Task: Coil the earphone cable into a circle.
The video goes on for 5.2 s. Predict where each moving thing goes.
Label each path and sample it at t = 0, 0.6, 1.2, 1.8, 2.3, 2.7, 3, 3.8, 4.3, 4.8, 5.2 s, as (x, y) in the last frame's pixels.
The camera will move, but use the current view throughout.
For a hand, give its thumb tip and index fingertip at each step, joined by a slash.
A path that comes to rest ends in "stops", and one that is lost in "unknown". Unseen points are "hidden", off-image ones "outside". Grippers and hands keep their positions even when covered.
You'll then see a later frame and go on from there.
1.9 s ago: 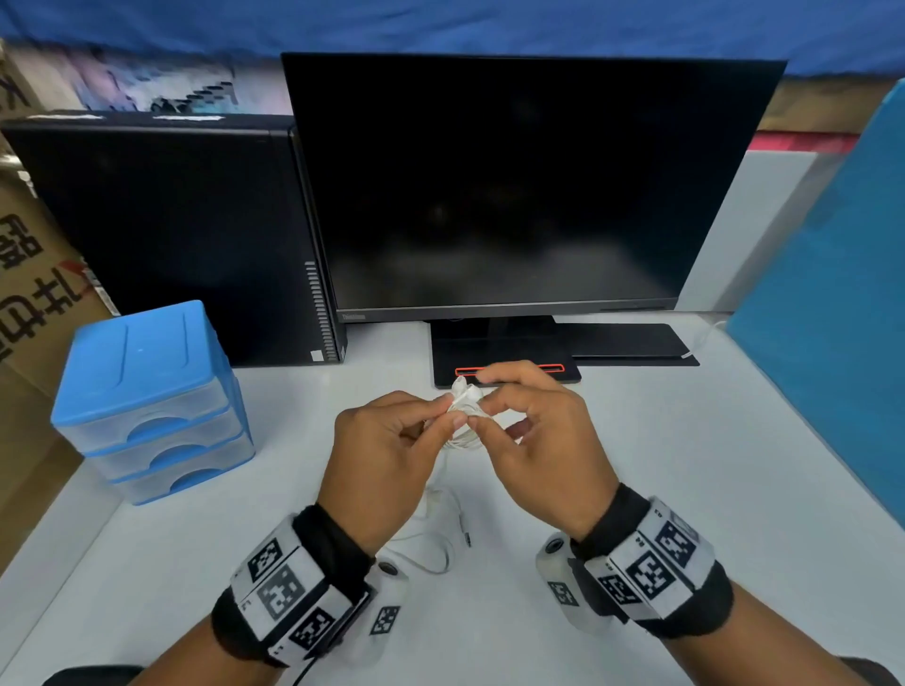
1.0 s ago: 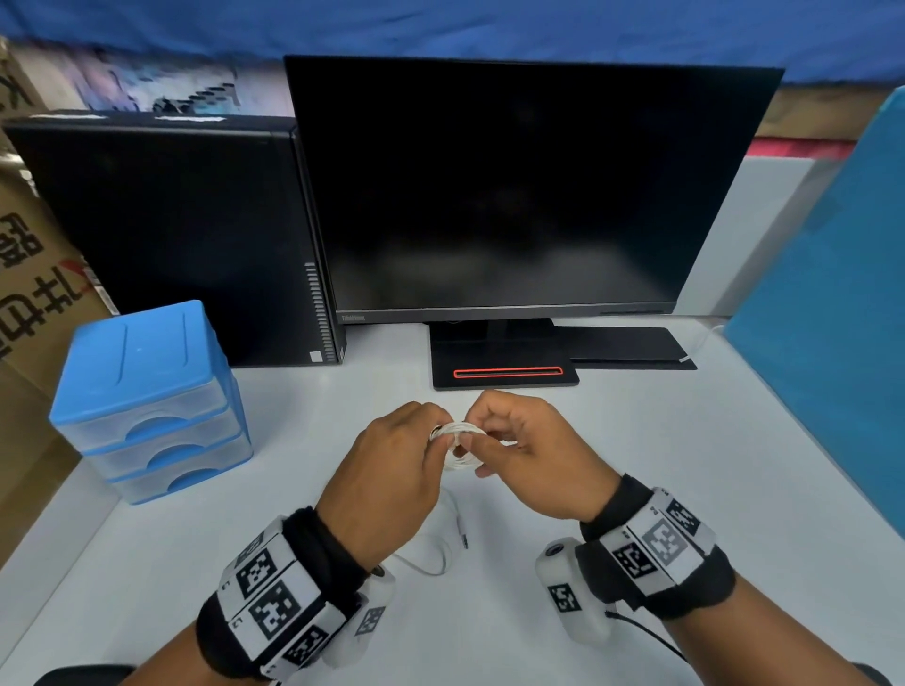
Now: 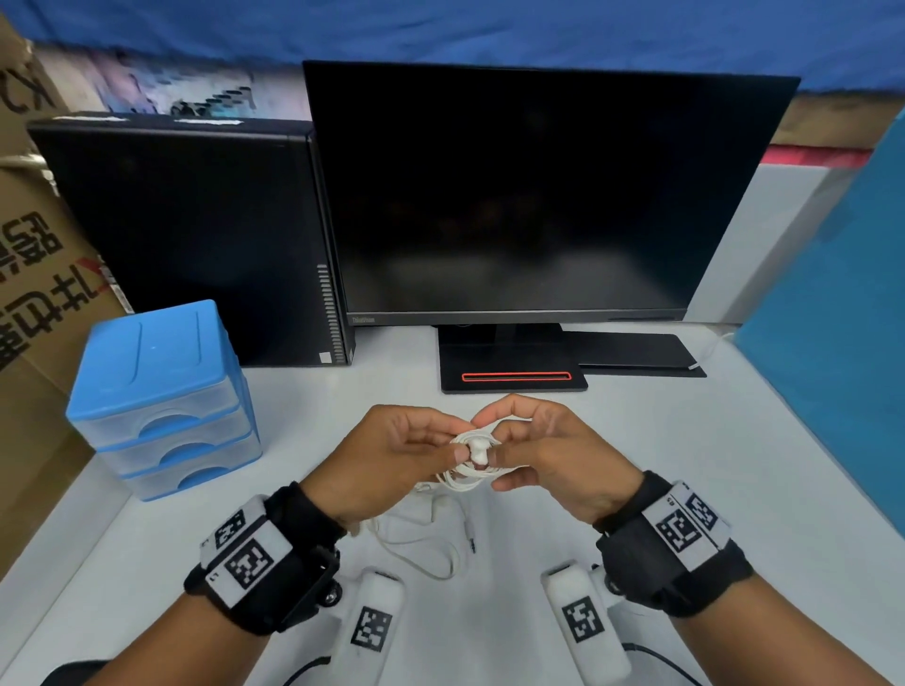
white earphones: (472, 458) (474, 455) (507, 417) (519, 423) (510, 421) stops
white earphones: (428, 530) (428, 530) (428, 530) (428, 530) (428, 530) (428, 530) (409, 498) (230, 481) hidden (203, 358) (216, 424)
tangled off-white earphones: (413, 537) (413, 537) (413, 537) (413, 537) (413, 537) (413, 537) (413, 537) (363, 493) (301, 543) (378, 503) (386, 492)
left hand: (467, 454)/(476, 433) (473, 458)/(485, 439) (507, 430)/(509, 426) (502, 413)/(494, 406) (498, 396)/(497, 390) (399, 415)/(403, 418) (422, 462)/(403, 459) (380, 353)/(390, 355) (403, 238)/(413, 248) (316, 122)/(324, 134) (366, 353)/(377, 364)
right hand: (479, 459)/(472, 427) (474, 437)/(465, 427) (511, 405)/(517, 406) (513, 416)/(522, 407) (540, 403)/(537, 408) (516, 393)/(513, 403) (445, 492)/(451, 485) (457, 312)/(479, 340) (363, 352)/(348, 283) (321, 377)/(376, 419) (367, 362)/(358, 341)

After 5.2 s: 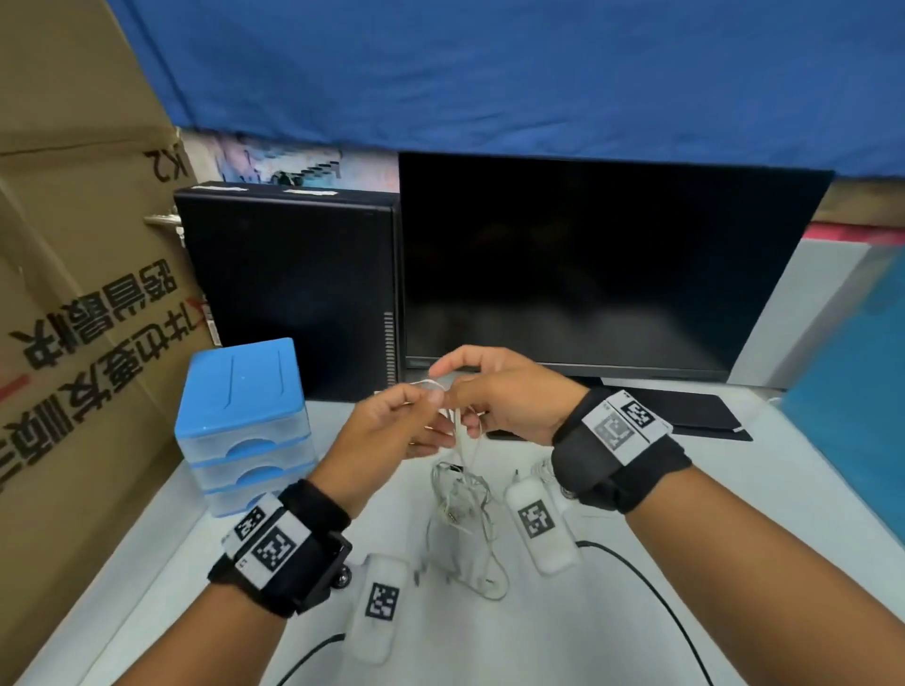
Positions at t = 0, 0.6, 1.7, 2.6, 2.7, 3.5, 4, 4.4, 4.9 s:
white earphones: (455, 438) (454, 442) (443, 279) (433, 281) (431, 282) (354, 349) (393, 374) (379, 374) (463, 280)
tangled off-white earphones: (464, 521) (466, 506) (440, 405) (444, 433) (445, 437) (345, 505) (404, 501) (384, 510) (401, 450)
left hand: (441, 395)/(446, 406) (445, 406)/(444, 391) (432, 504)/(426, 502) unknown
right hand: (438, 403)/(430, 384) (439, 390)/(441, 377) (460, 94)/(458, 93) unknown

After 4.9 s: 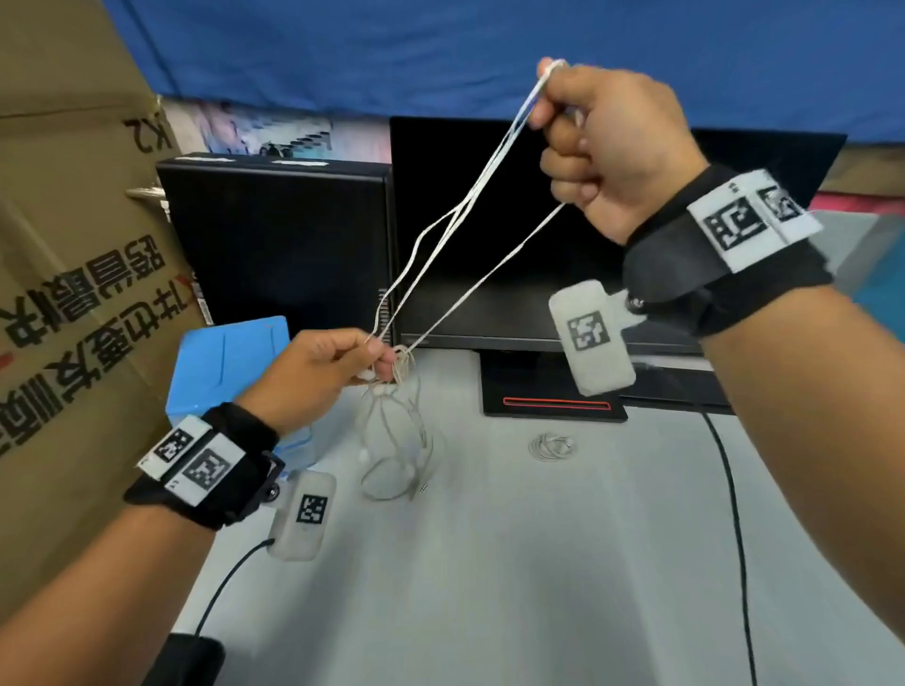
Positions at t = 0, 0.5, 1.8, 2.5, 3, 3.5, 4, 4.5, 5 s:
white earphones: (455, 248) (405, 308) (419, 316) (383, 316) (407, 321) (399, 286) (424, 315) (417, 322) (434, 392)
tangled off-white earphones: (393, 424) (380, 395) (421, 398) (408, 391) (424, 399) (434, 377) (382, 474) (406, 485) (424, 468)
left hand: (377, 345)/(395, 364) (404, 235)/(424, 245) (406, 269)/(429, 278) (327, 222)/(350, 227) (348, 244)/(368, 254) (317, 163)/(337, 178) (411, 216)/(433, 228) (429, 210)/(450, 219) (418, 362)/(431, 367)
right hand: (552, 78)/(558, 113) (423, 385)/(428, 378) (444, 314)/(439, 338) (472, 321)/(476, 345) (495, 372)/(507, 397) (512, 367)/(529, 396) (467, 414)/(442, 406) (399, 402)/(420, 401) (453, 416)/(452, 429)

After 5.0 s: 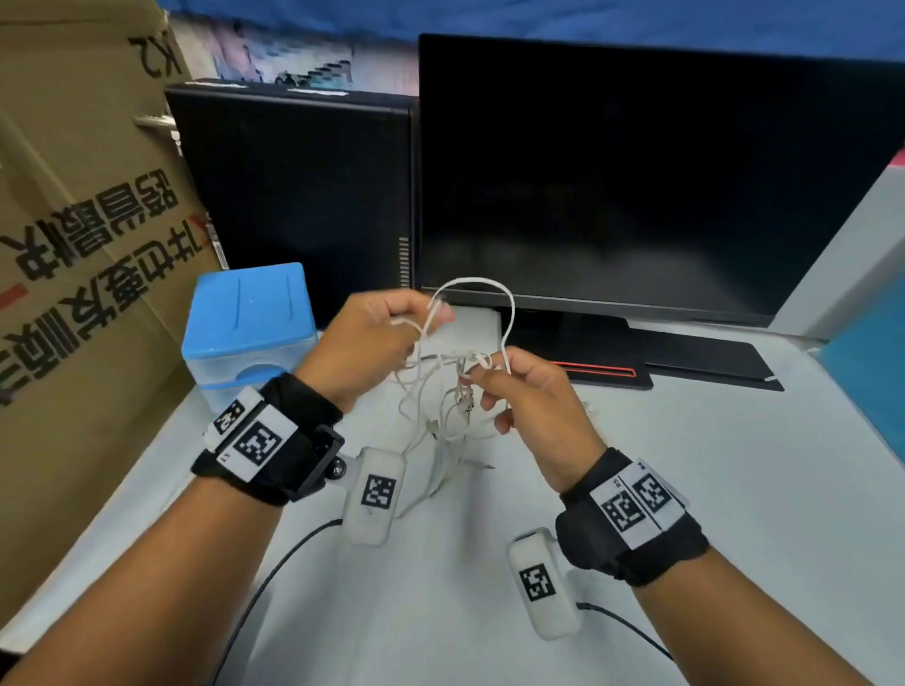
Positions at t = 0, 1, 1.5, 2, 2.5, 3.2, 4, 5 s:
white earphones: (457, 347) (477, 418) (503, 294) (495, 246) (518, 247) (508, 324) (549, 257) (528, 82)
tangled off-white earphones: (443, 424) (450, 466) (416, 461) (434, 451) (425, 408) (420, 422) (416, 402) (401, 402)
left hand: (441, 314)/(455, 319) (478, 390)/(480, 398) (509, 206)/(524, 238) (558, 164)/(562, 172) (447, 338)/(450, 326) (442, 326)/(443, 330) (392, 337)/(395, 336) (364, 397)/(378, 397)
right hand: (475, 373)/(473, 386) (510, 446)/(500, 456) (525, 361)/(520, 359) (428, 289)/(446, 317) (488, 228)/(484, 263) (458, 360)/(462, 373) (525, 232)/(520, 245) outside

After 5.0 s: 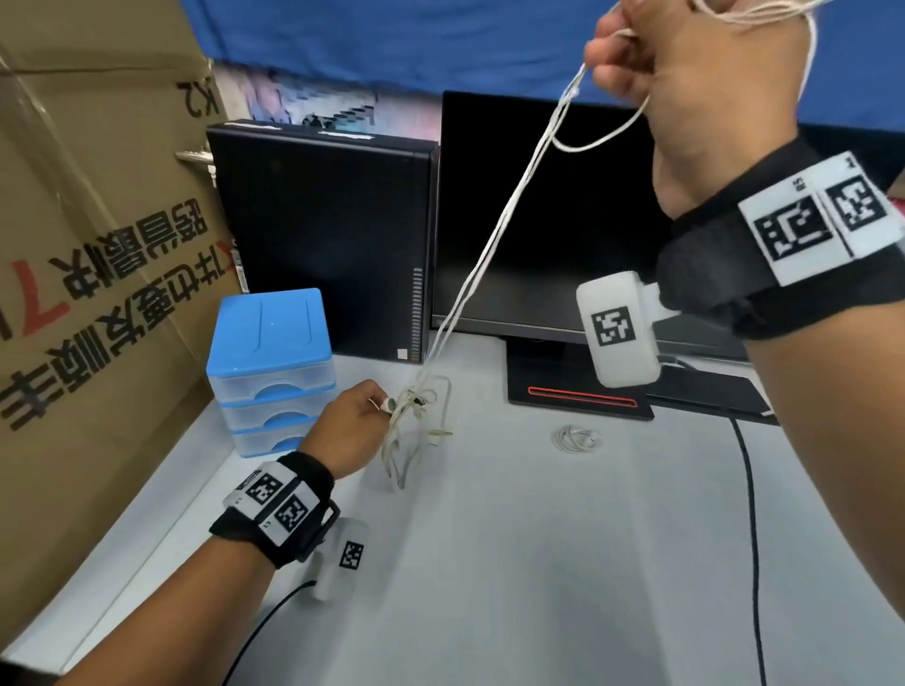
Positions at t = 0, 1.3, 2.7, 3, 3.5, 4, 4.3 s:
white earphones: (544, 141) (545, 170) (542, 242) (648, 282) (669, 481) (638, 374) (737, 335)
tangled off-white earphones: (413, 424) (498, 489) stops
left hand: (377, 419)/(390, 419) (496, 249)/(476, 280) (465, 316)/(457, 335) (460, 413)/(463, 384) (554, 326)/(537, 362) (618, 266)/(619, 298) (571, 266)/(580, 300)
right hand: (635, 9)/(633, 11) (555, 115)/(558, 133) (534, 193)/(533, 223) (628, 248)/(629, 281) (744, 523)/(830, 522) (631, 289)/(618, 300) (726, 250)/(723, 251)

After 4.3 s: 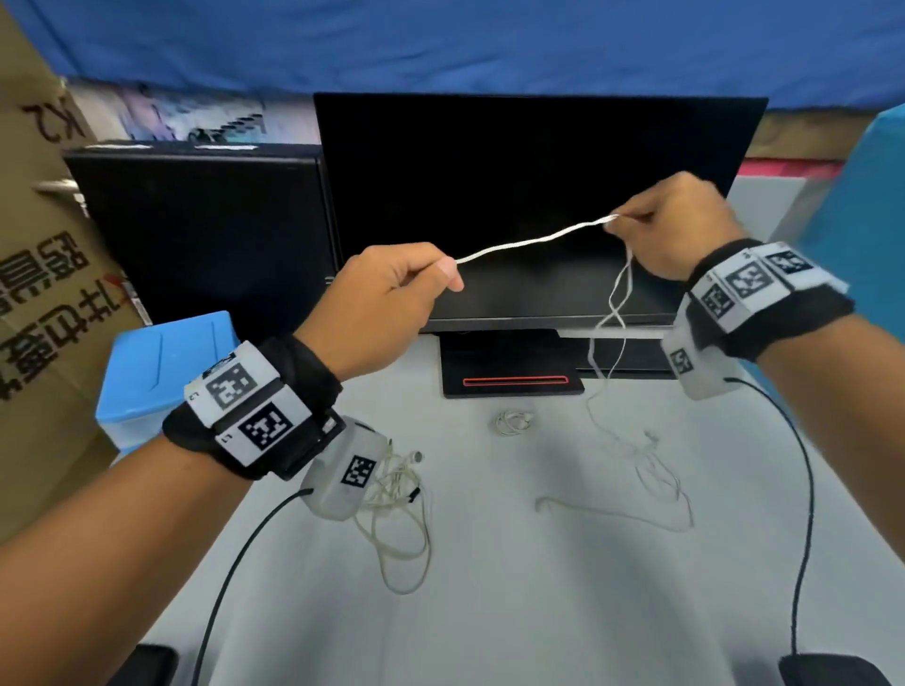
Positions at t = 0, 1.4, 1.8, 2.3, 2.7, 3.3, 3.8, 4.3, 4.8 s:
white earphones: (618, 304) (592, 139) (550, 93) (523, 119) (549, 435) (522, 466) (413, 488) (416, 447) (434, 428)
left hand: (448, 258)/(463, 291) (202, 12)/(223, 58) (216, 40)/(253, 77) unknown
right hand: (606, 224)/(605, 225) (782, 203)/(779, 214) (810, 152)/(804, 172) outside (505, 316)/(484, 324) (503, 398)/(497, 406) (414, 491)/(414, 511) (416, 522)/(419, 548) (434, 510)/(434, 544)

